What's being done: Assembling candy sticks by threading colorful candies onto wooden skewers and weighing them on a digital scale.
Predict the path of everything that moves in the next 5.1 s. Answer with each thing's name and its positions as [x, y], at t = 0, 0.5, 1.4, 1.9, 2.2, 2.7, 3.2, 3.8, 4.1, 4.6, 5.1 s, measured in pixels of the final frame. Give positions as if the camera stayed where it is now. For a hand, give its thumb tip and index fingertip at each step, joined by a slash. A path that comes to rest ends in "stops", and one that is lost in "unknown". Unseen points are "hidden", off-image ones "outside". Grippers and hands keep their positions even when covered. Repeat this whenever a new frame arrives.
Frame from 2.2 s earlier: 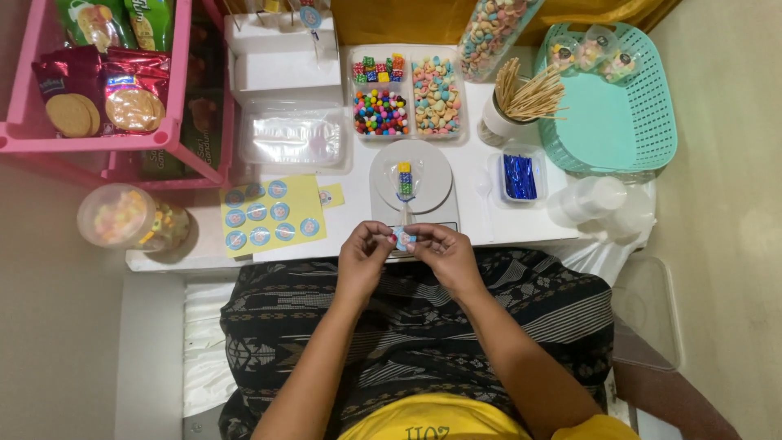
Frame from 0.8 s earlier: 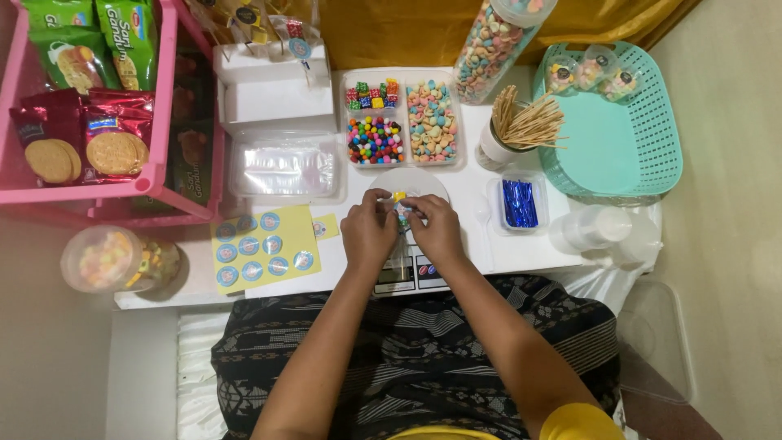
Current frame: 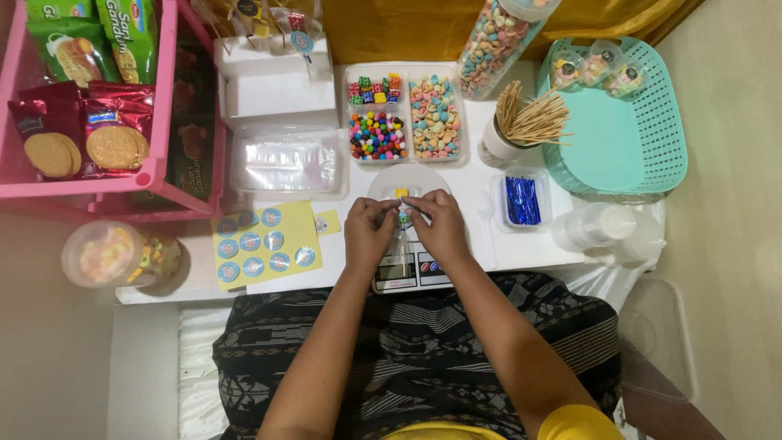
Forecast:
left hand: [394, 214]/[397, 208] [393, 214]/[397, 205] [388, 216]/[404, 204] [385, 225]/[400, 208] [380, 226]/[398, 216] [379, 224]/[396, 208] [379, 231]/[395, 218] [379, 233]/[390, 214] [371, 242]/[374, 224] [365, 254]/[368, 237] [408, 261]/[393, 269]
right hand: [410, 213]/[403, 201] [413, 213]/[411, 202] [423, 227]/[403, 221] [432, 224]/[403, 209] [430, 224]/[404, 214] [431, 215]/[406, 201] [430, 224]/[404, 213] [428, 231]/[402, 220] [431, 237]/[419, 226] [425, 268]/[447, 223] [423, 266]/[446, 223]

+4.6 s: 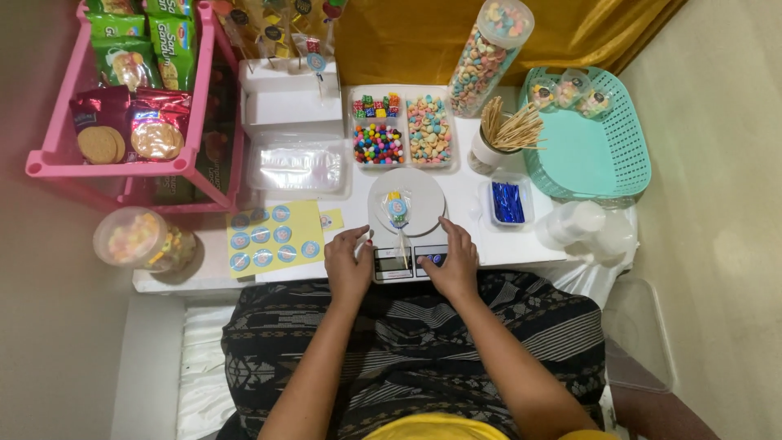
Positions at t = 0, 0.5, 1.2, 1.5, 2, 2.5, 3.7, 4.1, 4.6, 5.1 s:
candy skewer in clear wrapper: [397, 214] [396, 215] [387, 212] [394, 214] [409, 208] [417, 225] [429, 234] [425, 232] [411, 211] [420, 175]
round blue sticker: [397, 208] [395, 208] [386, 205] [393, 207] [409, 201] [419, 220] [432, 228] [429, 226] [411, 204] [422, 166]
left hand: [367, 245]/[369, 230] [406, 247]/[392, 257] [392, 248]/[385, 254] [395, 250]/[389, 252] [405, 255]/[398, 251] [405, 273]/[396, 258] [414, 285]/[410, 275] [409, 281]/[407, 272] [402, 260]/[402, 257] [390, 218]/[389, 207]
right hand: [421, 259]/[441, 218] [419, 259]/[440, 219] [421, 259]/[440, 219] [421, 259]/[435, 221] [407, 235]/[421, 219] [404, 245]/[406, 243] [434, 220]/[435, 208] [432, 217]/[432, 201] [396, 244]/[397, 236] [401, 209]/[402, 205]

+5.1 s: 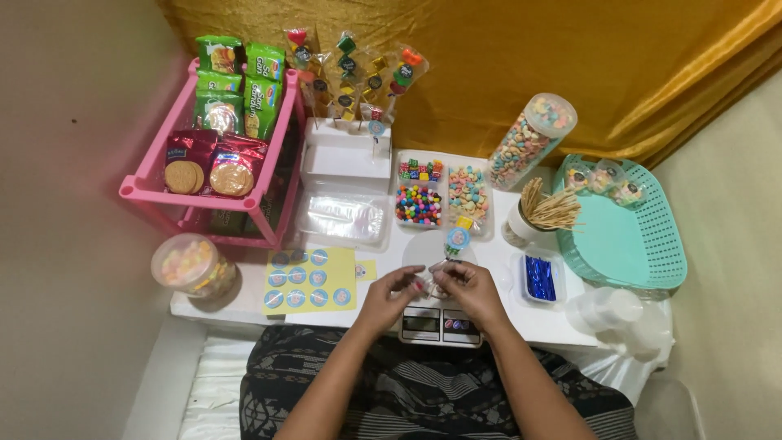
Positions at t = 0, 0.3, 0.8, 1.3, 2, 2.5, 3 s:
candy skewer in clear wrapper: [455, 244] [446, 225] [403, 146] [368, 127] [362, 129] stops
round blue sticker: [458, 237] [451, 218] [406, 138] [369, 123] [362, 125] stops
left hand: [426, 285]/[424, 272] [401, 245]/[404, 242] stops
right hand: [435, 277]/[436, 272] [426, 246]/[430, 245] [386, 160]/[390, 156] [363, 141]/[363, 140] [360, 145]/[360, 143] stops

